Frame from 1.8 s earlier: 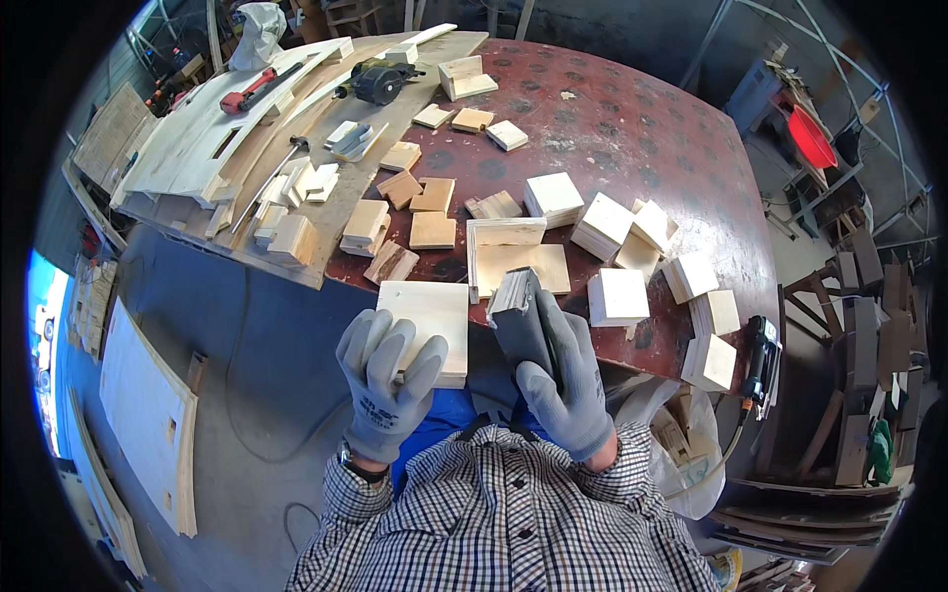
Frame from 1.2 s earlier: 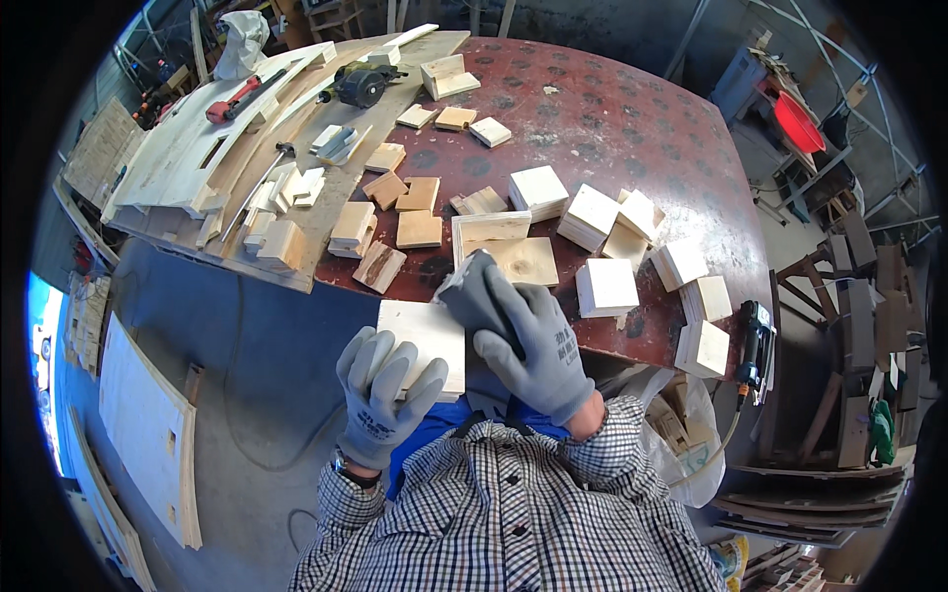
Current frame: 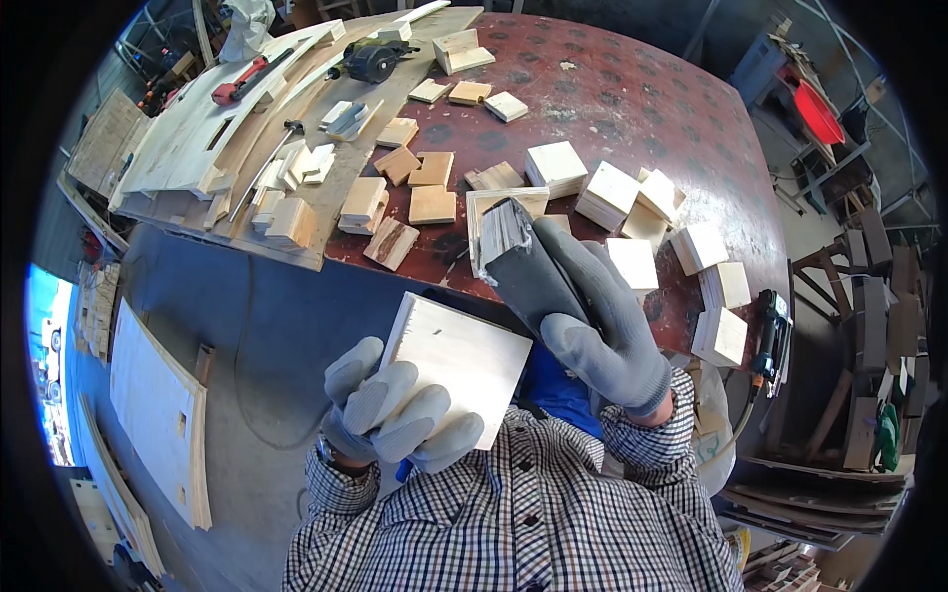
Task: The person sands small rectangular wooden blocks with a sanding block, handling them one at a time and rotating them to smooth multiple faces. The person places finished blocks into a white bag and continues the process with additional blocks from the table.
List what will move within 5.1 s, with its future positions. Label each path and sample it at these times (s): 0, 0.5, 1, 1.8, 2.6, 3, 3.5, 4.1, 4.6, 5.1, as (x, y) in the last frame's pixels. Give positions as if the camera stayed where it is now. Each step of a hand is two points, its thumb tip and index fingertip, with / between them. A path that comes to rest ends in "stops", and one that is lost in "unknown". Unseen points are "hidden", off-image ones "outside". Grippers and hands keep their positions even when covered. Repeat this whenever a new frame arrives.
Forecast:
layered plywood block: (453, 366) (438, 356) (432, 371) (394, 368) (383, 371) (366, 384) (401, 324) (400, 301) (403, 320) (414, 322)
dark sandpaper-wrapped sanding block: (529, 269) (548, 306) (512, 309) (439, 293) (498, 284) (418, 328) (461, 286) (462, 319) (462, 311) (490, 295)
left hand: (441, 412)/(439, 410) (448, 401)/(436, 397) (469, 395)/(380, 348) (336, 360)/(384, 303) (357, 338)/(404, 290) (352, 342)/(406, 295) (365, 347)/(415, 289) (384, 342)/(421, 284) (401, 359)/(423, 300) (390, 365)/(419, 297)
right hand: (547, 337)/(541, 226) (569, 349)/(549, 264) (552, 357)/(498, 271) (476, 346)/(462, 247) (538, 354)/(506, 243) (466, 411)/(433, 289) (499, 340)/(488, 253) (471, 367)/(480, 283) (473, 358)/(482, 280) (490, 344)/(506, 274)

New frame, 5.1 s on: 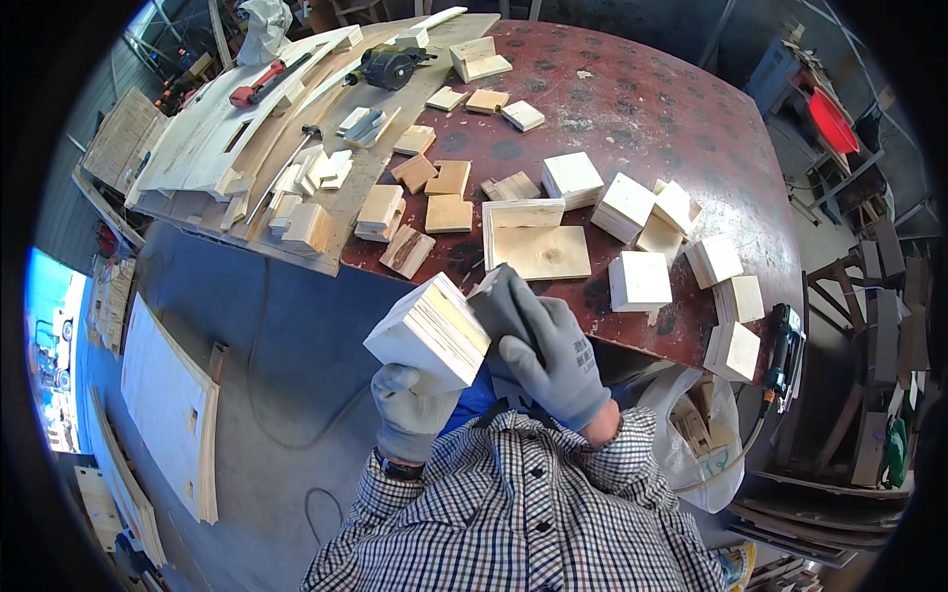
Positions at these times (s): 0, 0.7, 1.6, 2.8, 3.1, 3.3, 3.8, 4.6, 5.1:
layered plywood block: (428, 332) (428, 336) (439, 344) (435, 349) (443, 350) (454, 356) (452, 355) (431, 326) (422, 352)
dark sandpaper-wrapped sanding block: (504, 308) (482, 326) (488, 325) (471, 332) (493, 322) (501, 303) (517, 285) (472, 373) (477, 335)
left hand: (404, 373)/(434, 307) (421, 393)/(444, 316) (473, 374)/(415, 303) (477, 375)/(431, 303) (485, 377)/(431, 306) (478, 380)/(425, 309) (474, 384)/(412, 318) (469, 366)/(393, 300) (466, 384)/(399, 308)
right hand: (502, 356)/(520, 287) (487, 382)/(509, 292) (501, 373)/(506, 297) (481, 383)/(493, 300) (502, 370)/(521, 284) (500, 355)/(522, 282) (512, 324)/(535, 260) (478, 423)/(479, 341) (493, 383)/(505, 296)

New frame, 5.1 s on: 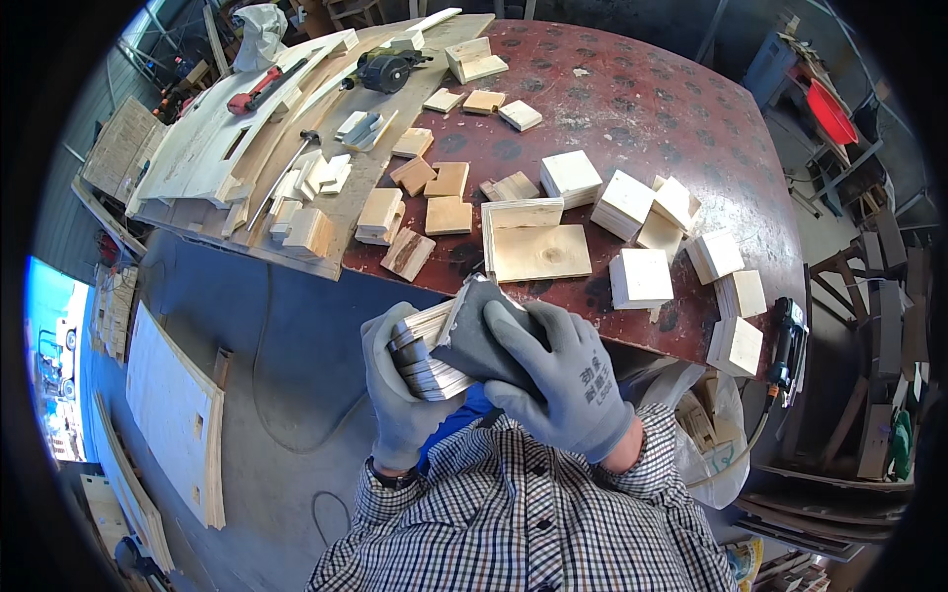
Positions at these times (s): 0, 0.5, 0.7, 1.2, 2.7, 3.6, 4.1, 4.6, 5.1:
layered plywood block: (427, 352) (444, 349) (477, 355) (465, 360) (442, 343) (415, 320) (447, 302) (472, 334) (464, 338)
dark sandpaper-wrapped sanding block: (481, 334) (488, 354) (547, 287) (510, 306) (519, 295) (487, 338) (510, 332) (534, 313) (525, 315)
left hand: (471, 384)/(403, 308) (490, 386)/(440, 307) (490, 391)/(439, 307) (492, 387)/(437, 305) (418, 396)/(431, 316) (414, 367)/(423, 302) (428, 341)/(433, 298) (443, 388)/(412, 299) (469, 374)/(424, 293)
right hand: (498, 383)/(509, 295) (498, 407)/(505, 328) (541, 328)/(566, 261) (515, 365)/(528, 285) (517, 356)/(540, 270) (500, 395)/(513, 301) (523, 347)/(507, 308) (533, 339)/(526, 288) (523, 356)/(538, 287)

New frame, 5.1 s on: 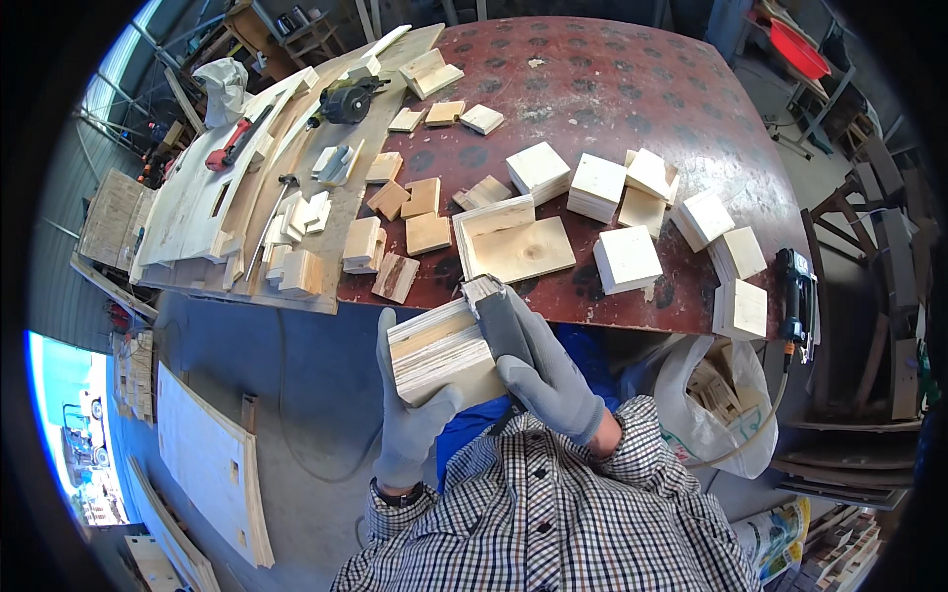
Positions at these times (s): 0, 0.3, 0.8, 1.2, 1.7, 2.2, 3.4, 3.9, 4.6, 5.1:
layered plywood block: (444, 355) (426, 356) (425, 386) (423, 376) (433, 367) (428, 363) (441, 365) (438, 373) (405, 354) (441, 378)
dark sandpaper-wrapped sanding block: (499, 323) (482, 350) (448, 352) (468, 329) (487, 292) (490, 337) (482, 313) (483, 318) (494, 369) (478, 286)
left hand: (452, 389)/(401, 318) (425, 367)/(410, 333) (429, 373)/(414, 335) (393, 388)/(401, 333) (390, 351)/(459, 331) (400, 359)/(426, 320) (426, 374)/(372, 338) (366, 374)/(408, 331) (412, 373)/(345, 347) (392, 358)/(450, 329)
right hand: (502, 363)/(509, 292) (492, 397)/(502, 309) (471, 404)/(469, 312) (491, 393)/(482, 296) (485, 332)/(486, 253) (503, 355)/(491, 300) (500, 329)/(483, 285) (496, 353)/(489, 279) (515, 393)/(503, 319) (488, 307)/(489, 241)

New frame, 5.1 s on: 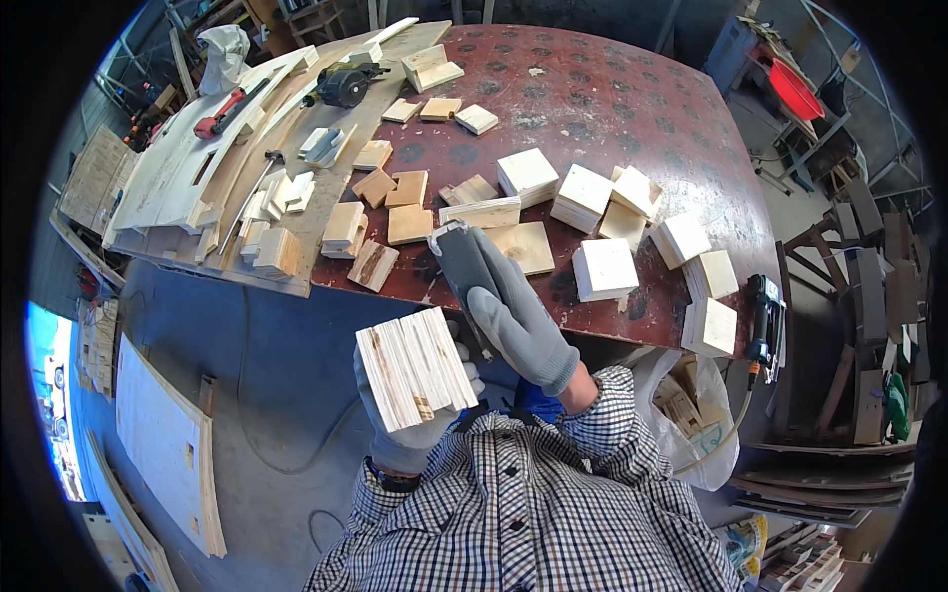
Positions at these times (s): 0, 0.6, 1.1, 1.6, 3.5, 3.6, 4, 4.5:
layered plywood block: (415, 369) (422, 372) (383, 339) (439, 368) (393, 319) (393, 319) (393, 309) (395, 309)
dark sandpaper-wrapped sanding block: (465, 277) (460, 265) (475, 356) (504, 306) (512, 282) (511, 281) (451, 311) (432, 346)
left hand: (366, 345)/(428, 320) (382, 343)/(447, 328) (401, 353)/(363, 310) (484, 427)/(384, 323) (358, 323)/(382, 301) (357, 323)/(380, 301) (361, 313)/(399, 295) (389, 324)/(416, 300)
right hand: (474, 298)/(479, 235) (472, 305)/(480, 233) (498, 400)/(488, 317) (522, 335)/(507, 280) (494, 320)/(528, 256) (499, 317)/(535, 252) (456, 357)/(463, 291) (442, 380)/(434, 330)

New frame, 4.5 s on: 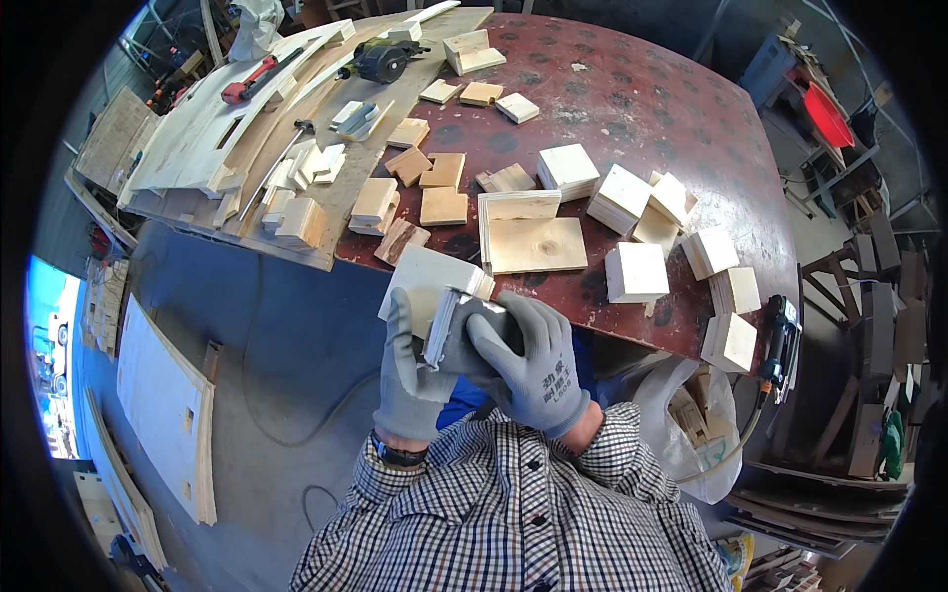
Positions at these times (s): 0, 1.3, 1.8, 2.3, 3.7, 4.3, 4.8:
layered plywood block: (427, 293) (438, 306) (428, 313) (501, 353) (528, 395) (508, 380) (436, 410)
dark sandpaper-wrapped sanding block: (464, 334) (510, 288) (579, 284) (537, 286) (601, 303) (583, 309) (574, 301)
left hand: (421, 308)/(448, 286) (385, 307)/(443, 287) (357, 320)/(415, 278) (516, 403)/(438, 301) (504, 426)/(500, 406) (516, 404)/(466, 353) (374, 377)/(418, 320)
right hand: (470, 371)/(469, 319) (509, 335)/(538, 275) (581, 285)/(584, 253) (552, 328)/(535, 305) (630, 360)/(578, 288) (621, 346)/(572, 300) (534, 365)/(557, 274)

